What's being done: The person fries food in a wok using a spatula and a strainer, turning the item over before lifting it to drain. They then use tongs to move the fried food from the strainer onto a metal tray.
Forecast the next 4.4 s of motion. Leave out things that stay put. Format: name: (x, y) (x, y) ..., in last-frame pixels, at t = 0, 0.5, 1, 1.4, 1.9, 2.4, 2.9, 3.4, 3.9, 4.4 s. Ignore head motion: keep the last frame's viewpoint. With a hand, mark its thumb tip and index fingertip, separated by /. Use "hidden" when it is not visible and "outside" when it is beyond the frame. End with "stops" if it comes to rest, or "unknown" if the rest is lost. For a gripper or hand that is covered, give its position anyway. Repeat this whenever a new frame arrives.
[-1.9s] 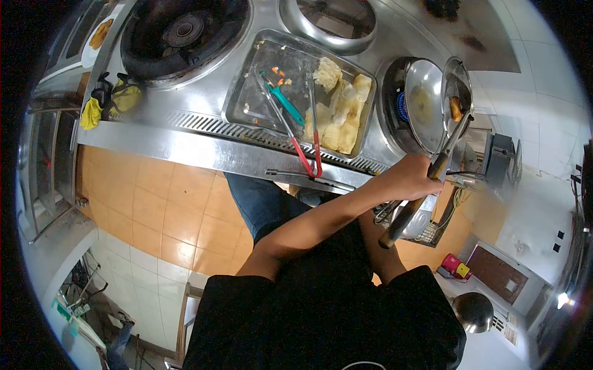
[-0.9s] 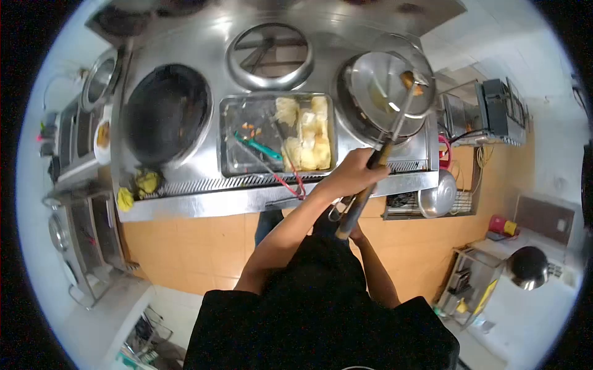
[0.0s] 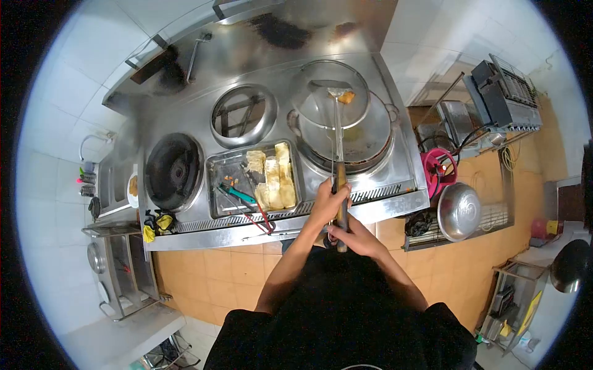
wire mesh strainer: (331, 104) (332, 99) (317, 108) (308, 117) (297, 133) (288, 135) (320, 136) (338, 126) (324, 114) (327, 118)
metal spatula with wooden handle: (340, 155) (342, 153) (336, 164) (317, 175) (300, 188) (294, 189) (324, 184) (345, 169) (352, 147) (387, 143)
golden fried food piece: (344, 96) (348, 91) (325, 101) (309, 117) (297, 137) (289, 137) (324, 129) (347, 120) (336, 104) (341, 110)
left hand: (349, 184)/(348, 186) (350, 184)/(346, 187) (343, 192)/(340, 194) (322, 190)/(329, 198) (314, 193)/(320, 203) (303, 192)/(314, 205) (327, 192)/(332, 199) (338, 186)/(341, 196) (313, 174)/(320, 186) (309, 180)/(315, 193)
right hand: (330, 226)/(330, 218) (325, 227)/(325, 223) (316, 229)/(318, 229) (297, 232)/(297, 234) (283, 230)/(283, 230) (280, 232)/(280, 232) (294, 233)/(297, 236) (318, 225)/(320, 223) (339, 215)/(342, 204) (371, 207)/(371, 210)

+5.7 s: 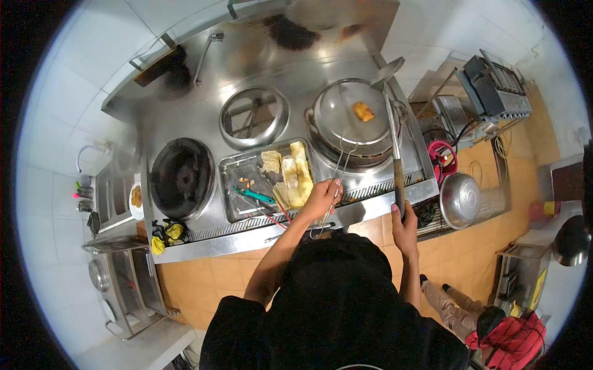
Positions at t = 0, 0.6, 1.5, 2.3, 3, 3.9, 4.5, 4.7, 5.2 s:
wire mesh strainer: (351, 123) (354, 119) (329, 147) (243, 176) (241, 179) (244, 177) (244, 178) stops
metal spatula with wooden handle: (395, 143) (401, 140) (387, 133) (300, 169) (261, 190) (244, 201) stops
red-handled metal tongs: (272, 203) (272, 203) (272, 203) (272, 203) (272, 203) (272, 203) (272, 203) (272, 203) (284, 202)
golden fried food piece: (363, 112) (365, 110) (337, 140) (246, 167) (242, 171) stops
left hand: (339, 179)/(341, 192) (339, 179)/(338, 190) (311, 218)/(306, 223) (241, 241)/(240, 241) (237, 238)/(234, 237) (237, 228)/(235, 229) (238, 231)/(234, 232) stops
right hand: (396, 203)/(395, 209) (396, 199)/(392, 204) (394, 187)/(387, 191) (308, 224)/(306, 229) (286, 238)/(293, 233) (274, 249)/(279, 236) (276, 239)/(281, 232) (280, 225)/(283, 209) (296, 220)/(297, 198)

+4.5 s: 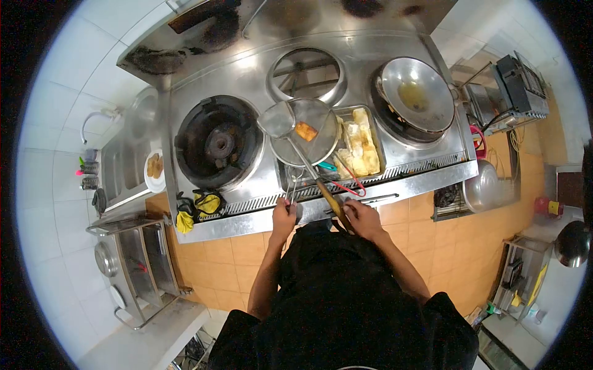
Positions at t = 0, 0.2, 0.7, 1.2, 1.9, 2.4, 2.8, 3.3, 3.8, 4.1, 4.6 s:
wire mesh strainer: (303, 142) (301, 143) (300, 143) (297, 152) (293, 153) (290, 156) stops
metal spatula with wooden handle: (308, 166) (307, 167) (306, 165) (304, 168) (300, 169) (298, 171) stops
red-handled metal tongs: (339, 173) (339, 173) (350, 169) (363, 165) (354, 164) (352, 163) (353, 163) (355, 162) (355, 162) (355, 161) (350, 158)
golden fried food piece: (306, 131) (304, 133) (303, 134) (300, 143) (295, 144) stops
left hand: (294, 201)/(288, 202) (295, 201)/(289, 204) (292, 202)/(286, 206) (293, 212)/(286, 217) (291, 216)/(285, 220) stops
right hand: (345, 209)/(348, 202) (351, 194)/(357, 177) (368, 189)/(372, 165) (378, 195)/(373, 191) (365, 169)/(356, 180) (363, 166)/(354, 173) (364, 167)/(356, 173) (366, 166)/(358, 177) (366, 166)/(357, 176) (363, 163)/(356, 175) (362, 162)/(351, 170)

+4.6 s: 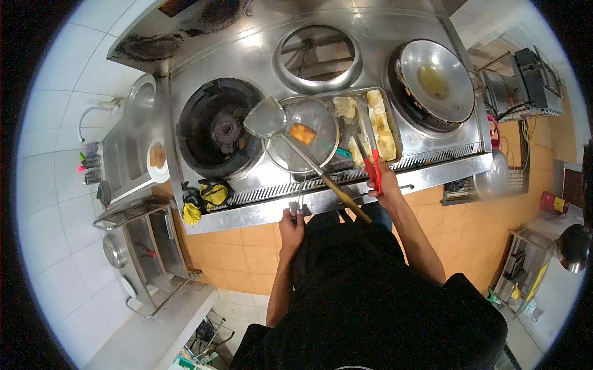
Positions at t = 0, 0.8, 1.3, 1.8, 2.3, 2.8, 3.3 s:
red-handled metal tongs: (366, 148) (362, 134) (361, 134) (359, 138) (359, 139) stops
right hand: (379, 154)/(367, 161) (371, 143)/(360, 150) (369, 142)/(358, 147) (366, 144)/(361, 141) (365, 146)/(363, 142) (366, 149)/(364, 143) (368, 152)/(365, 145)

